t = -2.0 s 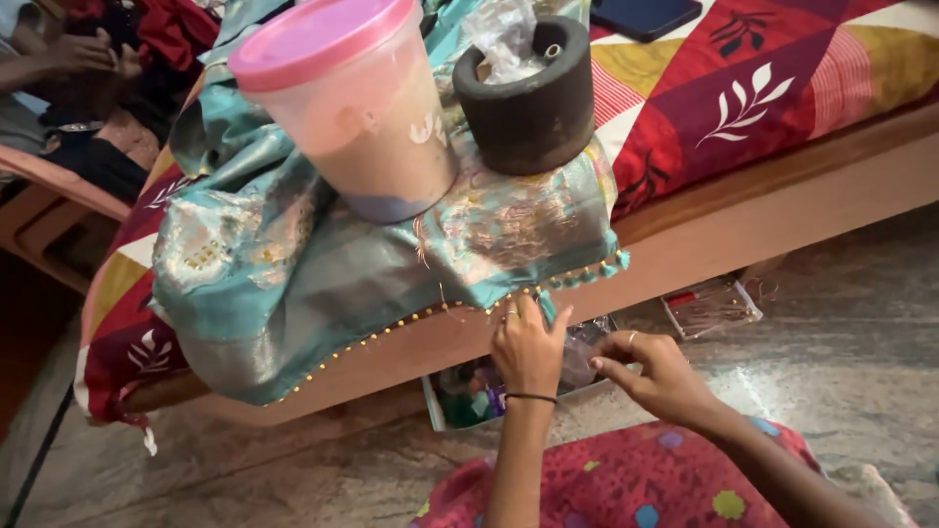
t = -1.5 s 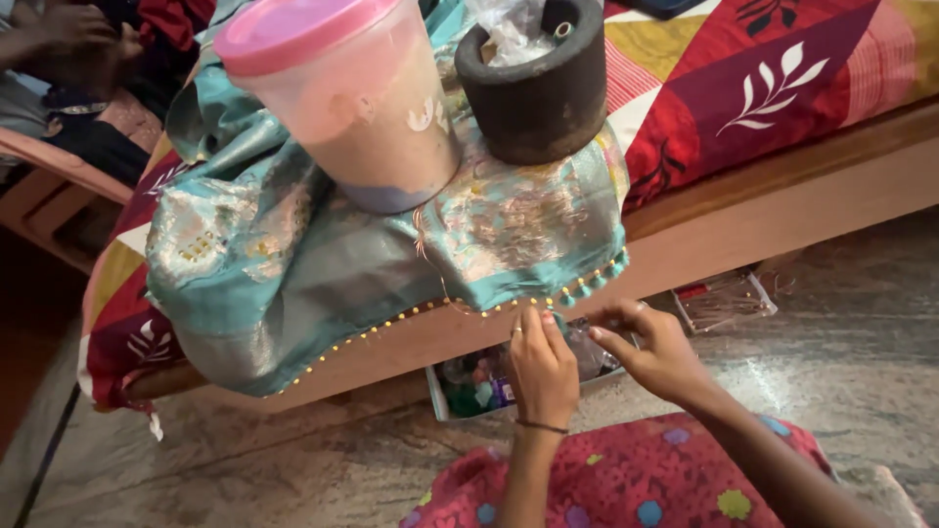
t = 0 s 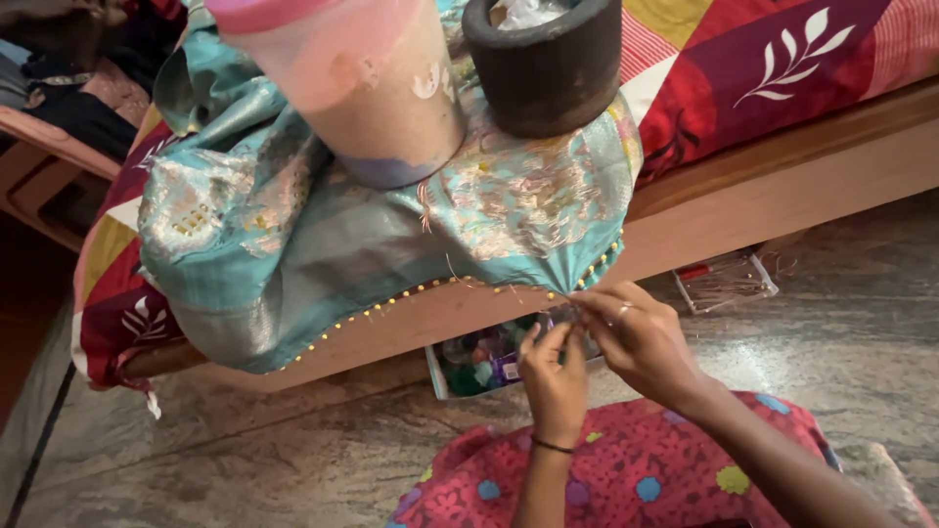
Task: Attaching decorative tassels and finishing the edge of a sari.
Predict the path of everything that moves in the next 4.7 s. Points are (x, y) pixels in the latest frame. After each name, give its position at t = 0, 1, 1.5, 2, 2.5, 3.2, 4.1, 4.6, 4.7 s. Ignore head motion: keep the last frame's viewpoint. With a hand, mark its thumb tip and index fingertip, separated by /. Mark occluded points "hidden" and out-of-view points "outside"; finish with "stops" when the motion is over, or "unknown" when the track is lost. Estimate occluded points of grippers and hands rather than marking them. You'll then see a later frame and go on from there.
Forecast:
teal tassel thread bundle: (575, 326) (581, 357) (572, 335) (575, 344) (579, 352) (587, 343) (577, 303) (569, 308) (563, 303)
left hand: (574, 328)/(577, 323) (569, 332)/(572, 336) (570, 333)/(574, 332) (569, 337)/(570, 331) (570, 336)/(568, 327) (573, 314)/(573, 308) (582, 304)/(565, 298) (577, 292)/(548, 295) (572, 295)/(548, 305)
right hand: (593, 313)/(584, 293) (587, 319)/(566, 302) (581, 324)/(561, 308) (571, 323)/(564, 312) (571, 330)/(562, 316) (588, 315)/(585, 300) (642, 427)/(651, 424) outside outside

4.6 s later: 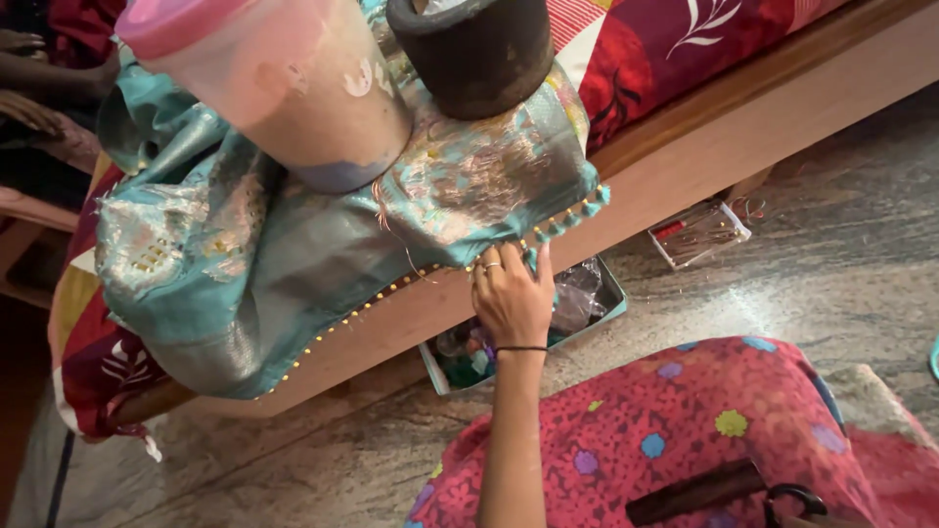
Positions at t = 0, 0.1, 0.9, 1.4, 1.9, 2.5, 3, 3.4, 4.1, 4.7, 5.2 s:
teal tassel thread bundle: (534, 264) (528, 260) (521, 286) (520, 312) (514, 318) (517, 306) (527, 280) (534, 283) (536, 302) (541, 306) (541, 317)
large black-handled scissors: (785, 509) (785, 509) (730, 438) (689, 385) (644, 359) (642, 354) (672, 350) (677, 288) (636, 263) (634, 271) (710, 292)
left hand: (540, 247)/(512, 255) (534, 250)/(514, 264) (491, 284)/(496, 282) (492, 298)/(498, 299) (493, 301)/(495, 302) (496, 299)/(496, 301) (510, 271)/(500, 258) (520, 267)/(529, 258) (529, 288)/(545, 286) (531, 287)/(547, 291) (523, 285)/(532, 279)
right hand: outside/(779, 521) outside/(772, 507) (866, 494)/(836, 469) (740, 442)/(721, 418) (687, 397)/(696, 405) (679, 400)/(676, 391) (704, 384)/(718, 393) (710, 345)/(729, 323) (685, 326)/(648, 244) (674, 328)/(673, 270) (735, 346)/(751, 323)

